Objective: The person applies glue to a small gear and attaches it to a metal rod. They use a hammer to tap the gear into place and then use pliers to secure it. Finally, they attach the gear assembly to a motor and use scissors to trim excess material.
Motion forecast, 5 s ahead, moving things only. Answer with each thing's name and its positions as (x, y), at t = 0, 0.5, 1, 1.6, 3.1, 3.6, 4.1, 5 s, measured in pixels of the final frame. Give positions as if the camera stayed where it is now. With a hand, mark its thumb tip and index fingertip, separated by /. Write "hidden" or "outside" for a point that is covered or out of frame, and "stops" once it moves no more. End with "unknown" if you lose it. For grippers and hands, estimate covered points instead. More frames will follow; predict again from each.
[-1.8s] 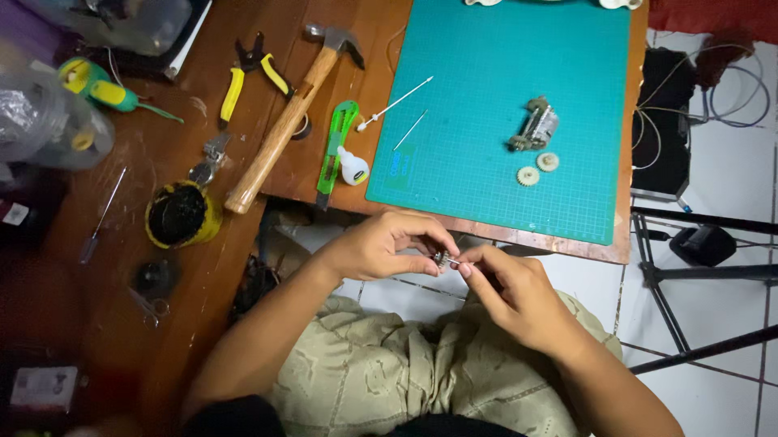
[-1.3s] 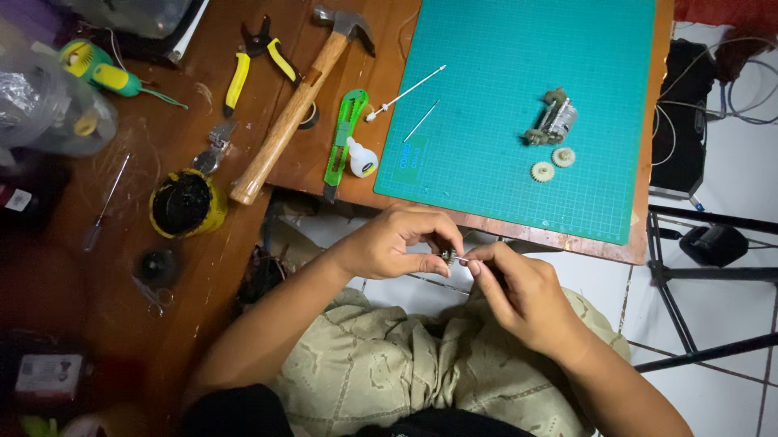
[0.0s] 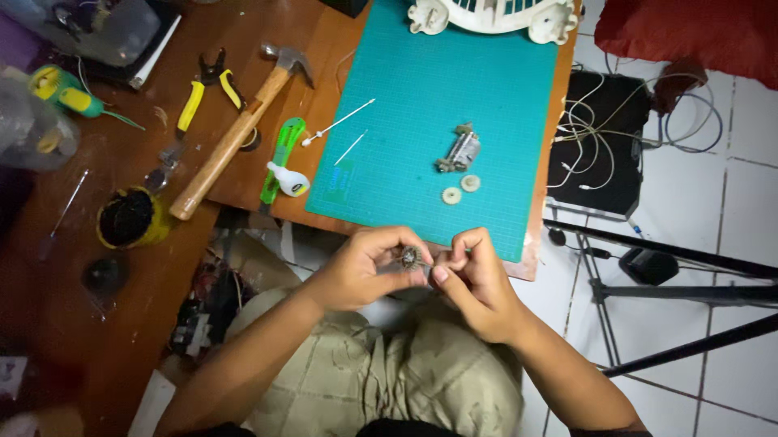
gear on a thin metal rod: (410, 257) (377, 158) (375, 154) (378, 172) (411, 173) (430, 175) (428, 176) (423, 173)
small silver motor with gears: (461, 149) (461, 149) (443, 171) (453, 178) (488, 166) (470, 169) (464, 173) (460, 174)
left hand: (420, 284)/(427, 261) (395, 182)/(402, 177) (393, 170)/(395, 160) (410, 176)/(408, 169) (411, 190)/(407, 155) (429, 186)/(423, 161) stops
right hand: (440, 273)/(455, 263) (479, 182)/(477, 133) (441, 196)/(442, 149) (446, 200)/(462, 160) (464, 183)/(525, 147) (449, 190)/(535, 151) (446, 193)/(520, 165) (453, 198)/(508, 172)

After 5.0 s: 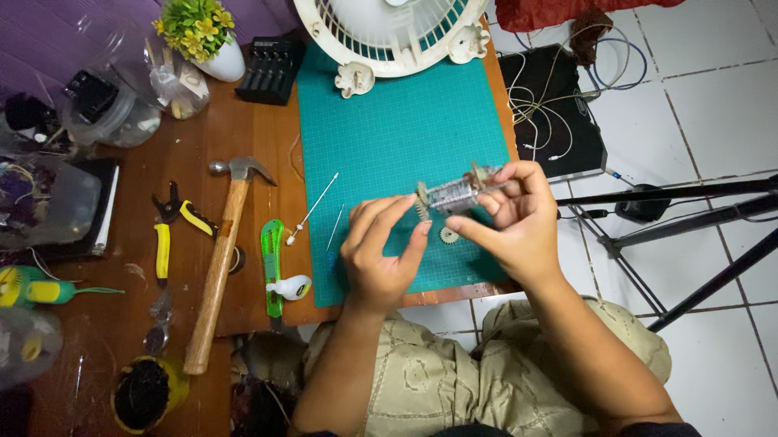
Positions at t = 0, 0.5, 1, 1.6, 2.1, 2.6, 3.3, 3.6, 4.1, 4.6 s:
gear on a thin metal rod: (422, 210) (424, 222) (422, 220) (421, 219) (421, 219) (422, 219) (413, 223) (412, 225) (414, 225) (425, 223)
small silver motor with gears: (453, 195) (452, 203) (454, 204) (457, 208) (458, 209) (457, 210) (449, 215) (444, 220) (449, 214) (456, 207)
left hand: (427, 223)/(413, 200) (427, 230)/(412, 206) (420, 224)/(410, 221) (423, 233)/(411, 223) (422, 234)/(410, 222) (423, 235)/(411, 220) (409, 237)/(406, 230) (404, 224)/(413, 249) (401, 224)/(416, 243) (429, 240)/(411, 211)
right hand: (457, 220)/(497, 176) (466, 216)/(498, 184) (465, 219)/(500, 184) (465, 223)/(502, 189) (464, 226)/(498, 188) (463, 225)/(486, 180) (453, 233)/(472, 184) (453, 236)/(469, 192) (453, 231)/(470, 186) (460, 223)/(475, 176)

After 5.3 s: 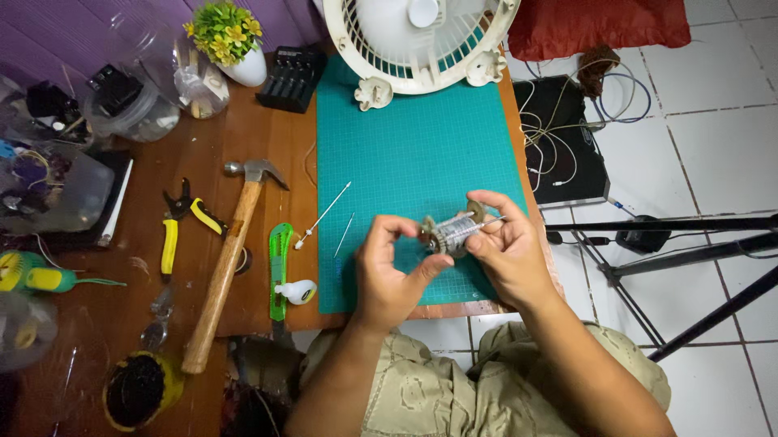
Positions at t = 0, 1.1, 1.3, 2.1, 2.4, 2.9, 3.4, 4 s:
gear on a thin metal rod: (435, 243) (376, 199) (376, 199) (381, 203) (381, 203) (385, 204) (391, 208) (392, 209)
small silver motor with gears: (455, 231) (402, 211) (402, 210) (406, 213) (407, 213) (411, 212) (415, 213) (417, 215)
off-white plastic gear: hidden (470, 240) (474, 229) (474, 218) (480, 213) (478, 219) (468, 227) (469, 228)
left hand: (453, 260)/(418, 229) (395, 225)/(375, 195) (397, 225)/(362, 190) (403, 230)/(366, 198) (403, 229)/(366, 198) (407, 229)/(371, 196) (413, 232)/(380, 200) (415, 233)/(384, 203)
right hand: (472, 238)/(471, 196) (474, 256)/(464, 210) (477, 243)/(471, 207) (489, 224)/(473, 211) (486, 225)/(481, 203) (494, 226)/(481, 209) (484, 236)/(471, 220) (485, 236)/(476, 221)

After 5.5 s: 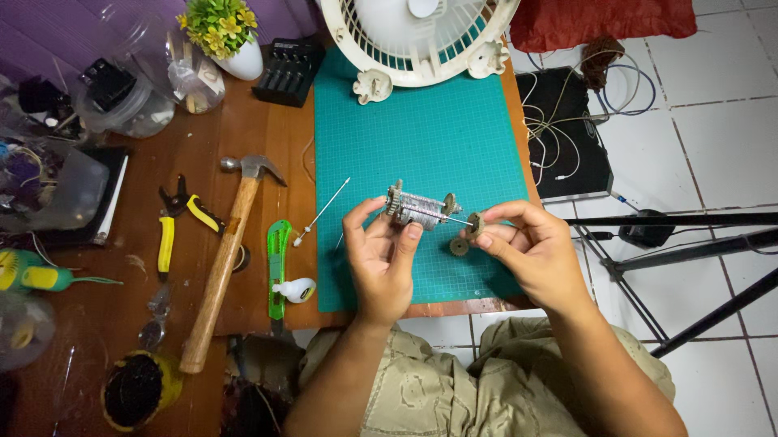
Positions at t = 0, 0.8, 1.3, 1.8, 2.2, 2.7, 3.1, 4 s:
off-white plastic gear: (475, 227) (488, 218) (481, 222) (479, 224) stops
left hand: (416, 228)/(384, 199) (413, 227)/(380, 199) (419, 229)/(385, 200) (414, 232)/(376, 207) (409, 232)/(372, 206) (412, 234)/(374, 207) (412, 236)/(373, 209) (414, 239)/(376, 213)
right hand: (483, 238)/(485, 218) (487, 230)/(486, 205) (479, 236)/(481, 203) (477, 241)/(486, 209) (479, 243)/(491, 214) stops

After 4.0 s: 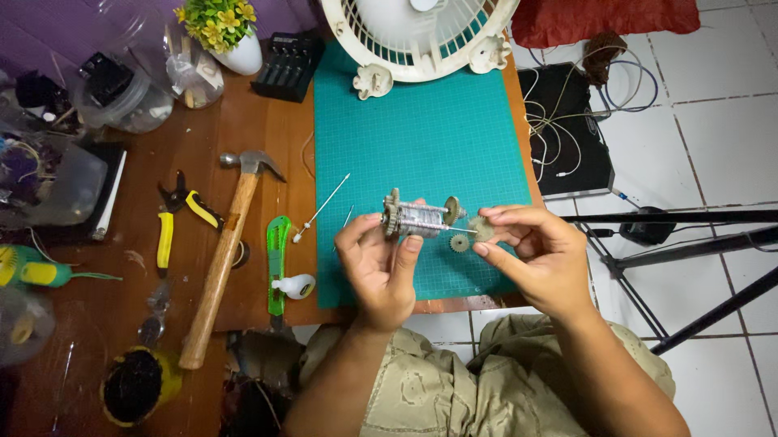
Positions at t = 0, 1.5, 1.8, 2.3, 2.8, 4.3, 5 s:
gear on a thin metal rod: (390, 218) hidden hidden hidden (366, 193) stops
small silver motor with gears: (421, 220) (474, 208) (453, 170) (377, 218) (386, 204) stops
off-white plastic gear: (483, 228) hidden hidden (413, 227) (448, 262) (473, 215) (487, 229)
small metal scissors: hidden outside outside outside outside (430, 244) (431, 230)
left hand: (413, 239)/(375, 213) (444, 240)/(431, 198) (308, 376)/(305, 376) (198, 414)/(199, 435) outside (439, 246)/(431, 259) (439, 238)/(429, 274)
right hand: (485, 250)/(494, 219) (497, 212)/(488, 199) (464, 190)/(467, 187) (411, 249)/(396, 207) (451, 276)/(420, 237) (481, 225)/(469, 197) (484, 240)/(486, 210)

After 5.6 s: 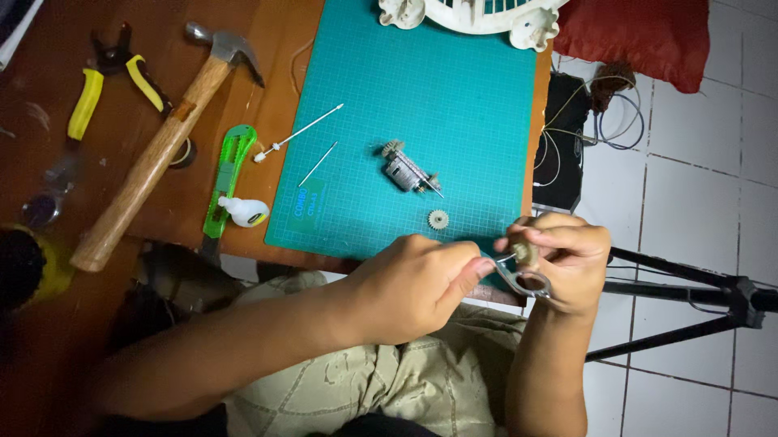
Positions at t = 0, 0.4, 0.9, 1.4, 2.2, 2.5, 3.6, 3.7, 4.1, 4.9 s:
off-white plastic gear: (524, 254) (533, 262) (535, 260) (530, 252) (522, 261) (509, 254) (538, 247) (537, 247) (539, 254) (525, 260)
small metal scissors: (504, 269) (516, 289) (514, 291) (516, 293) (516, 287) (519, 289) (535, 300) (532, 298) (532, 294) (515, 297)
left hand: (488, 270)/(462, 283) (498, 292)/(458, 287) (501, 294)/(458, 284) (496, 294)/(459, 290) (494, 275)/(463, 294) (468, 283)/(458, 277) (510, 292)/(498, 302) (507, 291)/(496, 303) (504, 284)/(481, 318) (496, 283)/(466, 319)
right hand: (522, 274)/(532, 235) (543, 287)/(541, 244) (550, 282)/(524, 245) (549, 269)/(530, 234) (522, 278)/(524, 240) (529, 260)/(506, 241) (545, 275)/(554, 232) (542, 275)/(554, 232) (534, 282)/(553, 241) (516, 277)/(540, 247)

